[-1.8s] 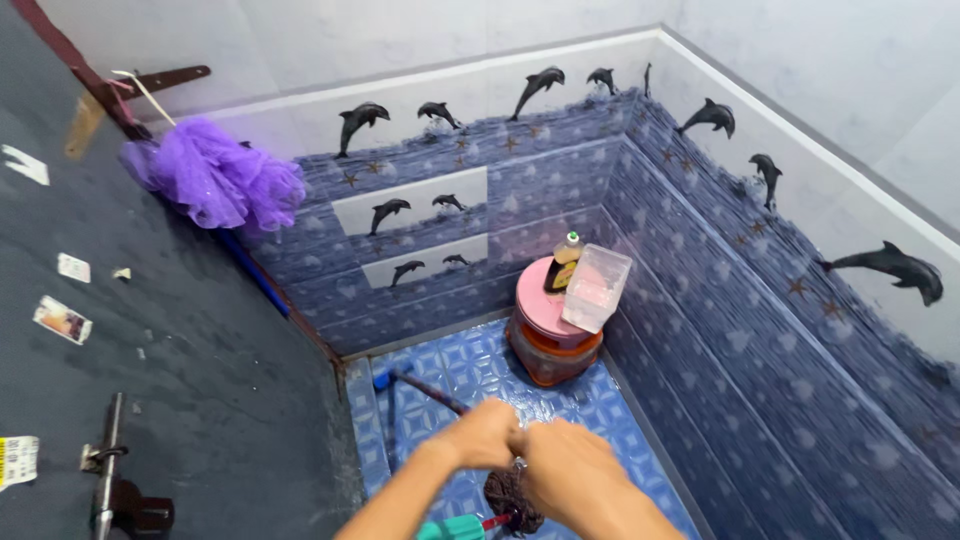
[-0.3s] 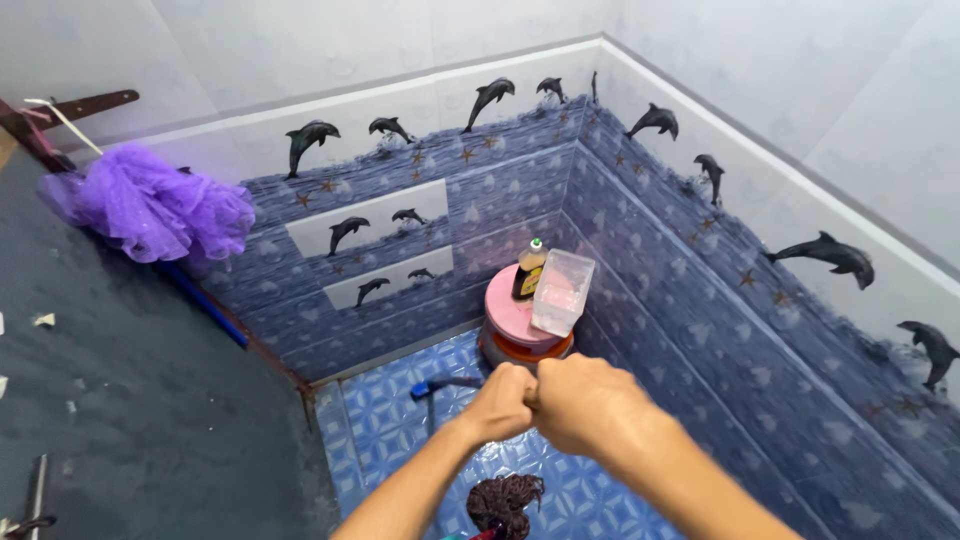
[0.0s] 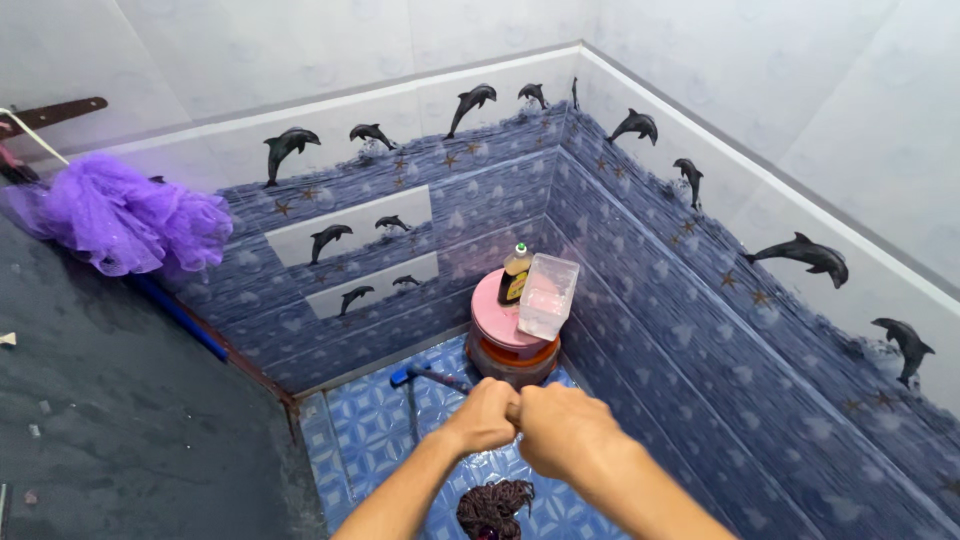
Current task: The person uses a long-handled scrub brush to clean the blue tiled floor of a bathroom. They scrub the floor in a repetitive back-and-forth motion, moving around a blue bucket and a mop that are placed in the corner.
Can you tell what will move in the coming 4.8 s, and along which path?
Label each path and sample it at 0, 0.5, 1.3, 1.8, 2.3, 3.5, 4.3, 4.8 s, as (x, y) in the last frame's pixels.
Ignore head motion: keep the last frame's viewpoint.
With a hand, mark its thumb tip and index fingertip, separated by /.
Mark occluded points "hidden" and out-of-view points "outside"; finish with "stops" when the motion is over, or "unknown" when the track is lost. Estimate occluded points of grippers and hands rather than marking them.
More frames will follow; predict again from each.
long-handled scrub brush with blue head: (456, 384) (459, 363) (522, 365) (521, 349) (474, 372) (421, 484) (380, 422) (419, 448)
left hand: (510, 425)/(511, 420) (515, 393)/(522, 388) (565, 400)/(565, 397) (552, 391)/(563, 385) (507, 397)/(526, 388) (509, 508)/(499, 502) (425, 459)/(435, 452) (463, 471)/(468, 466)
right hand: (540, 433)/(539, 424) (512, 383)/(534, 384) (633, 412)/(631, 403) (610, 398)/(595, 386) (568, 397)/(566, 384) (581, 507)/(563, 514) (460, 478)/(461, 466) (517, 522)/(508, 501)

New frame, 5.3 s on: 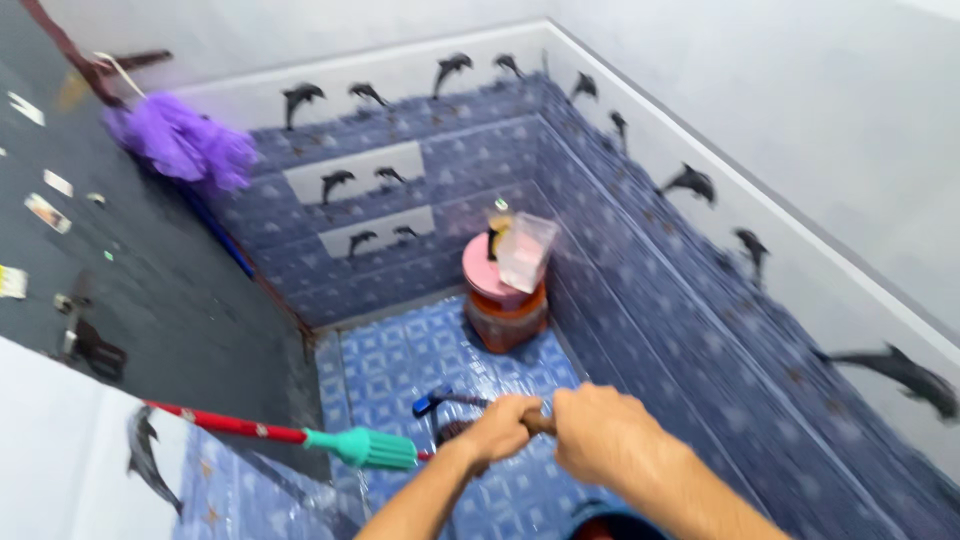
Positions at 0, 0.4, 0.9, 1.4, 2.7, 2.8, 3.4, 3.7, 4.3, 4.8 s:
long-handled scrub brush with blue head: (480, 402) (564, 461) (551, 434) (594, 413) (778, 482) (795, 485) (718, 406) (673, 367) (725, 382) (714, 394)
left hand: (528, 430)/(534, 424) (623, 489)/(621, 487) (592, 476)/(596, 470) (641, 454)/(642, 447) (811, 523)/(809, 514) (830, 529)/(822, 519) (754, 454)/(755, 450) (716, 420)/(702, 418) (799, 453)/(793, 447) (776, 455)/(767, 447)
right hand: (572, 439)/(574, 424) (690, 521)/(690, 508) (650, 526)/(643, 506) (723, 475)/(689, 457) outside outside (852, 486)/(851, 485) (782, 442)/(779, 439) (899, 444)/(845, 426) (863, 459)/(839, 447)

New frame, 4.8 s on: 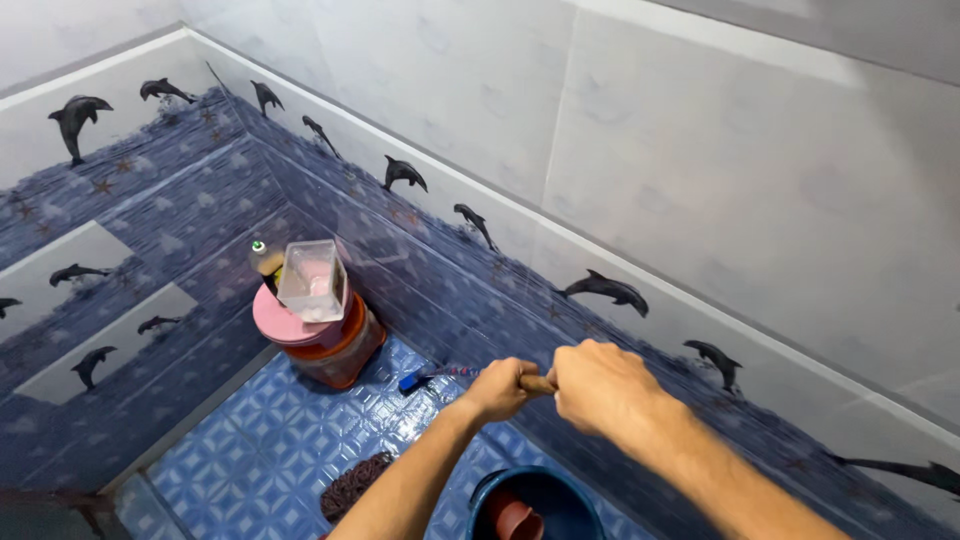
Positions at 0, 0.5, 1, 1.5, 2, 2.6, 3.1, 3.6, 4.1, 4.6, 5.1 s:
long-handled scrub brush with blue head: (470, 372) (540, 426) (485, 411) (474, 446) (417, 426) (404, 448) (407, 459) outside outside outside outside
left hand: (543, 393)/(538, 387) (608, 447)/(607, 440) (531, 432)/(521, 412) (541, 470)/(532, 452) (482, 446)/(474, 430) (483, 427)/(462, 429) (481, 479)/(483, 473) outside outside outside outside
right hand: (571, 395)/(560, 386) (683, 486)/(648, 465) (580, 460)/(565, 447) (598, 491)/(566, 472) (510, 470)/(496, 454) (489, 444)/(501, 432) (499, 533)/(489, 506) outside outside outside outside

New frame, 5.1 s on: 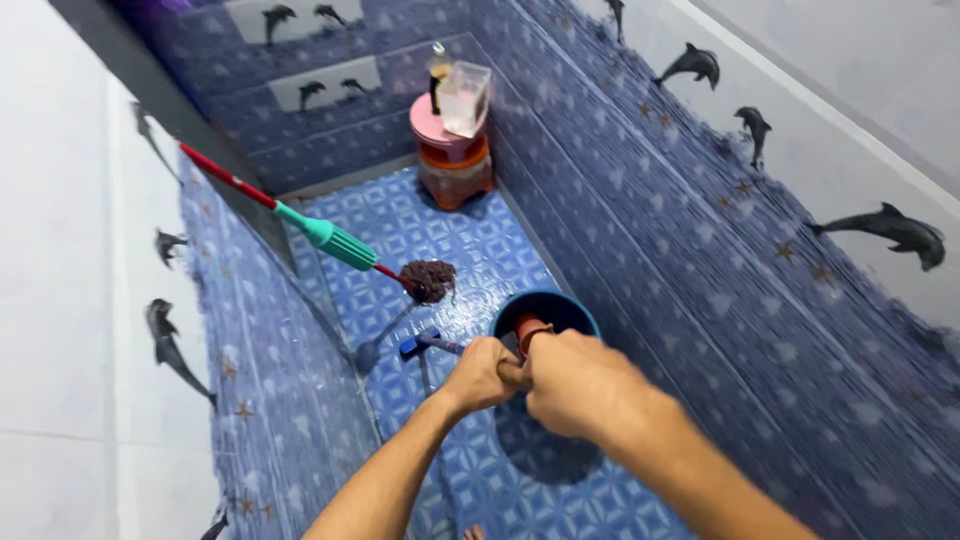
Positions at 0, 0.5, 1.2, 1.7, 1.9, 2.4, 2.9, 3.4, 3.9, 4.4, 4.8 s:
long-handled scrub brush with blue head: (454, 348) (431, 403) (395, 402) (388, 365) (416, 396) (461, 483) (433, 506) (486, 524) outside outside outside
left hand: (518, 375)/(505, 378) (489, 433)/(479, 436) (447, 448)/(436, 447) (429, 412)/(422, 414) (471, 444)/(467, 443) (529, 526)/(517, 525) outside outside outside outside outside
right hand: (548, 384)/(547, 370) (526, 457)/(525, 450) (460, 499)/(456, 475) (454, 450)/(452, 439) (509, 480)/(512, 464) outside outside outside outside outside outside

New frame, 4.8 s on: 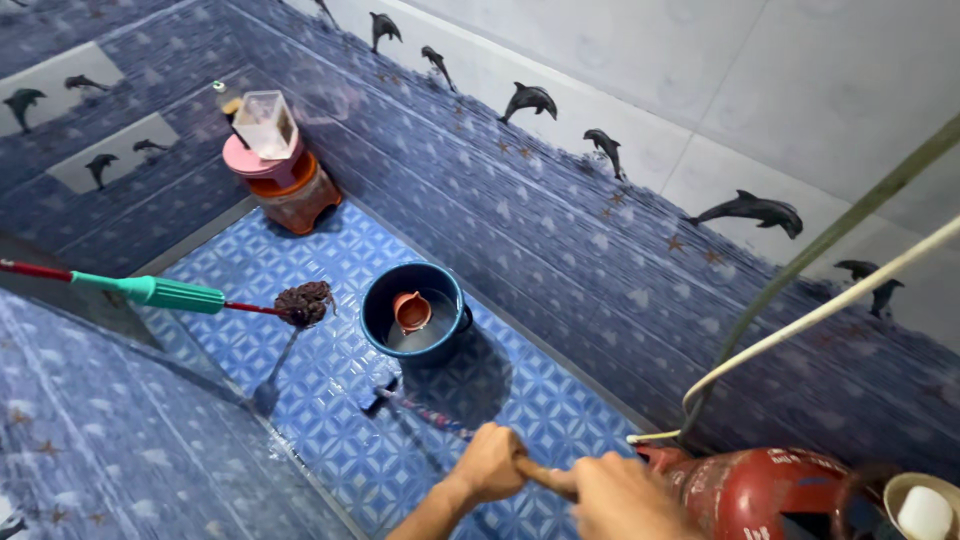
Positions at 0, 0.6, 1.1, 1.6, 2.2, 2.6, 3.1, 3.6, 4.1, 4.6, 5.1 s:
long-handled scrub brush with blue head: (454, 426) (536, 389) (548, 405) (543, 392) (542, 393) (536, 373) (564, 376) (578, 383) (553, 347) (519, 306) (481, 270)
blue plastic bucket: (413, 315) (413, 315) (413, 315) (413, 315) (410, 305) (413, 311) (427, 302) (420, 304) (410, 288) (395, 265) (366, 237)
left hand: (519, 462)/(519, 467) (605, 430)/(602, 431) (627, 465)/(617, 461) (600, 438)/(598, 437) (596, 440)/(598, 442) (599, 392)/(602, 391) (618, 388)/(618, 384) (631, 399)/(632, 394) (596, 372)/(600, 369) (570, 323)/(567, 321) (520, 287)/(521, 283)
right hand: (584, 506)/(551, 475) (673, 466)/(644, 435) (678, 468)/(658, 441) (682, 482)/(658, 452) (668, 484)/(649, 458) (659, 420)/(638, 398) (696, 425)/(670, 413) (709, 445)/(691, 427) (675, 395)/(659, 379) (628, 333)/(613, 319) (563, 288)/(550, 279)

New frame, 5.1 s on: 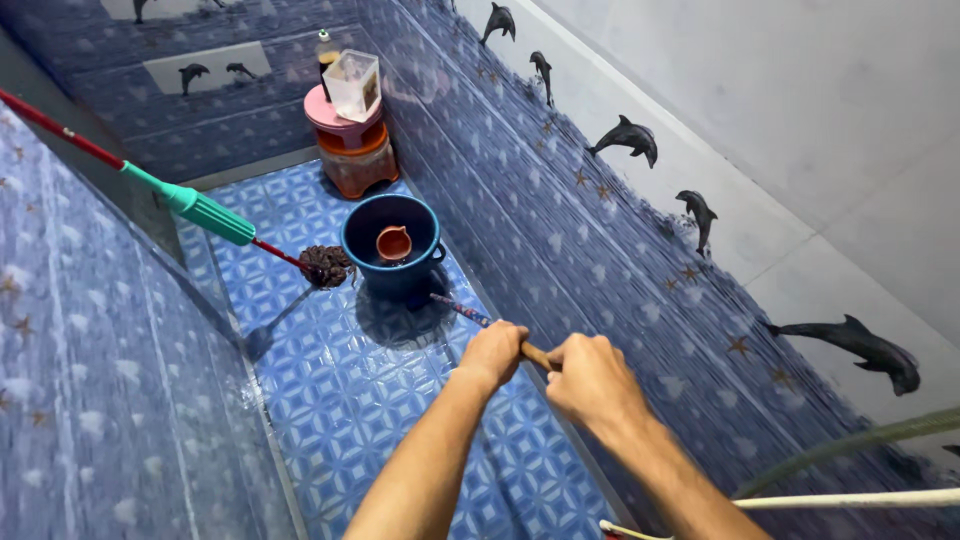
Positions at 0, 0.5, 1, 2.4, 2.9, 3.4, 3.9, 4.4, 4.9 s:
long-handled scrub brush with blue head: (480, 320) (469, 319) (531, 398) (463, 349) (463, 350) (487, 366) (492, 368) (482, 364) (483, 370)
left hand: (519, 348)/(522, 343) (503, 351)/(506, 348) (578, 443)/(575, 442) (510, 398)/(507, 390) (511, 409)/(507, 390) (528, 408)/(530, 398) (541, 415)/(535, 400) (538, 427)/(531, 407) (535, 435)/(526, 416)
right hand: (554, 373)/(544, 357) (532, 383)/(527, 368) (639, 506)/(622, 478) (524, 431)/(511, 405) (527, 438)/(515, 414) (540, 432)/(550, 427) (560, 452)/(549, 432) (556, 457)/(542, 434) (557, 469)/(544, 441)

